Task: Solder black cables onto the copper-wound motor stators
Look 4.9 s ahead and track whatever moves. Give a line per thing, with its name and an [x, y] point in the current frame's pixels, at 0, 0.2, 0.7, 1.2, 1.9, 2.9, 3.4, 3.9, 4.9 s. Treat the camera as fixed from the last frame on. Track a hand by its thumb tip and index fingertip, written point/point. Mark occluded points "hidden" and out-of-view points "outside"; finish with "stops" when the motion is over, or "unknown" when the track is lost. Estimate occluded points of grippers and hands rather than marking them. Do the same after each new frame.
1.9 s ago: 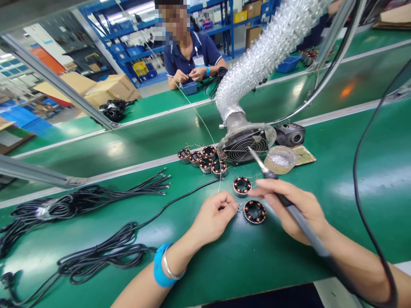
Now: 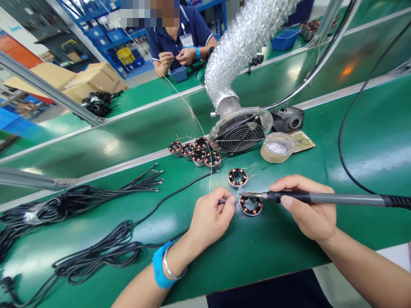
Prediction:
grey soldering iron: [328, 198] [326, 200] [321, 232] [324, 227] [282, 208] [268, 212] [262, 210] [299, 220] [328, 225]
bundled black power cable: [106, 259] [106, 259] [106, 259] [106, 259] [104, 261] [100, 263] [98, 265] [102, 264] [107, 261]
thin silver solder wire: [195, 115] [195, 115] [194, 115] [194, 115] [192, 114] [162, 113] stops
right hand: [279, 194]/[273, 191] [279, 195]/[271, 193] [281, 220]/[267, 213] [284, 215]/[271, 209] [254, 194]/[243, 190] [246, 200]/[235, 200] [247, 200]/[238, 195] [268, 201]/[257, 190] [281, 215]/[268, 209]

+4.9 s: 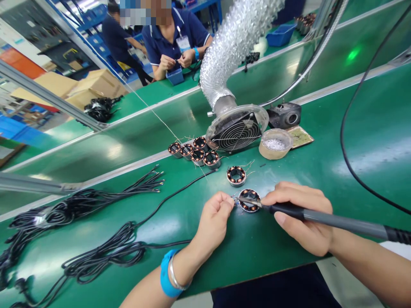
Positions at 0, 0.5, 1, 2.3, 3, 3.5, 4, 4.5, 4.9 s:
grey soldering iron: [323, 218] [327, 221] [317, 215] [268, 221] [320, 228] [334, 222] [328, 250] [341, 236] [311, 183]
right hand: [278, 210]/[265, 205] [283, 212]/[269, 207] [275, 198]/[265, 185] [248, 208]/[241, 204] [276, 209]/[261, 194] [286, 213]/[276, 209] [285, 230]/[268, 225] [297, 220]/[283, 213] [293, 169]/[288, 156]

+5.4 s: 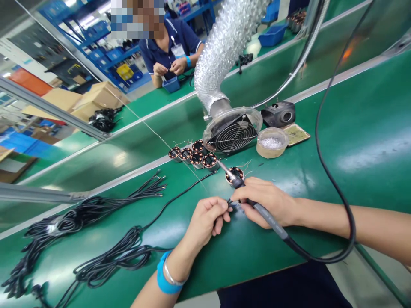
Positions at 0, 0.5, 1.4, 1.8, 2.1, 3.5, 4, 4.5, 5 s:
grey soldering iron: [258, 207] [260, 203] [257, 203] [265, 203] [280, 197] [266, 207] [265, 206] [272, 201] [269, 202]
copper-wound motor stator: [245, 204] hidden hidden [252, 205] [260, 239] stops
copper-wound motor stator: [235, 176] [235, 176] [235, 176] [235, 176] [236, 178] [245, 199] [246, 199] [252, 194] [252, 197]
bundled black power cable: [124, 244] [124, 244] [124, 244] [124, 244] [124, 244] [124, 244] [124, 244] [118, 248] [111, 260]
thin silver solder wire: [149, 127] [149, 127] [149, 127] [149, 127] [149, 127] [149, 127] [149, 127] [186, 132] [181, 117]
left hand: [231, 202]/[232, 211] [237, 204]/[239, 209] [233, 206]/[238, 207] [224, 205]/[231, 200] [228, 184]/[234, 182] [242, 203]/[233, 209] [243, 214]/[241, 226] [207, 180]/[207, 183] [229, 195]/[228, 207]
right hand: [245, 201]/[234, 202] [242, 199]/[235, 195] [239, 197]/[231, 196] [244, 202]/[239, 195] [253, 204]/[254, 190] [250, 207]/[244, 197] [251, 208]/[245, 198] [258, 203]/[250, 190] [242, 200]/[237, 194]

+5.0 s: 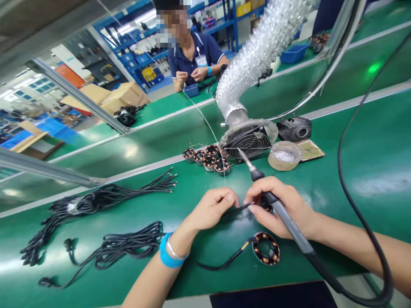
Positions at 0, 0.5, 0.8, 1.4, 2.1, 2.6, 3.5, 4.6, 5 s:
grey soldering iron: [281, 210] [274, 204] [271, 203] [260, 211] [270, 207] [271, 207] [316, 195] [311, 214] [309, 216]
bundled black power cable: [132, 240] [132, 233] [133, 232] [129, 237] [135, 233] [139, 229] [145, 224] stops
thin silver solder wire: [207, 122] [188, 128] stops
left hand: [240, 199]/[237, 212] [241, 201]/[239, 212] [241, 197]/[241, 208] [241, 205]/[242, 210] [243, 204]/[238, 210] [244, 194]/[238, 203] stops
right hand: [254, 205]/[250, 199] [250, 203]/[248, 189] [247, 200]/[246, 189] [244, 201]/[235, 200] [251, 199]/[241, 196] [255, 193]/[242, 190] [280, 189]/[273, 189] [279, 204]/[266, 199] [275, 205]/[262, 201]

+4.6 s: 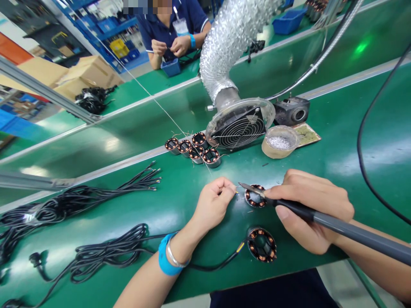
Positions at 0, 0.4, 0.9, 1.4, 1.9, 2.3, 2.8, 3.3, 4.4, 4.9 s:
grey soldering iron: [323, 219] [319, 221] [322, 221] [319, 224] [323, 227] [323, 226] [324, 217] [290, 204] [274, 209] [268, 200]
left hand: [234, 186]/[232, 195] [234, 187]/[232, 195] [234, 186]/[233, 195] [235, 187]/[233, 195] [235, 187]/[233, 195] [235, 188]/[233, 195] [235, 187]/[233, 194] [237, 189]/[234, 200] [242, 195]/[234, 204] [241, 189]/[231, 200]
right hand: [280, 204]/[266, 200] [276, 206]/[261, 202] [279, 205]/[266, 203] [278, 207]/[263, 205] [281, 209]/[265, 205] [281, 207]/[266, 203] [283, 200]/[270, 187] [257, 186]/[252, 186] [251, 196]/[244, 197] [249, 189]/[240, 189]

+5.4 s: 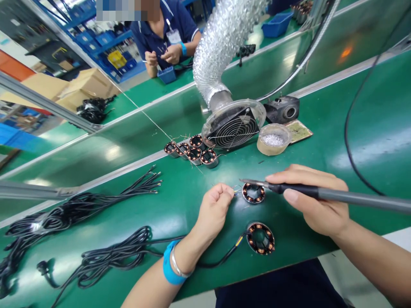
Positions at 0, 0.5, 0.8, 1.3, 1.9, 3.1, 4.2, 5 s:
grey soldering iron: [328, 194] [321, 193] [319, 222] [326, 225] [320, 225] [316, 211] [276, 214] [285, 209]
left hand: [236, 187]/[230, 198] [237, 189]/[232, 199] [237, 189]/[232, 199] [236, 189]/[231, 199] [236, 189]/[231, 200] [239, 189]/[232, 200] [245, 193]/[235, 205] [240, 190]/[231, 202]
right hand: [281, 189]/[268, 180] [281, 191]/[270, 189] [279, 210]/[263, 205] [287, 212]/[271, 205] [281, 213]/[263, 208] [280, 197]/[275, 179] [254, 199]/[247, 205] [257, 192]/[247, 188]

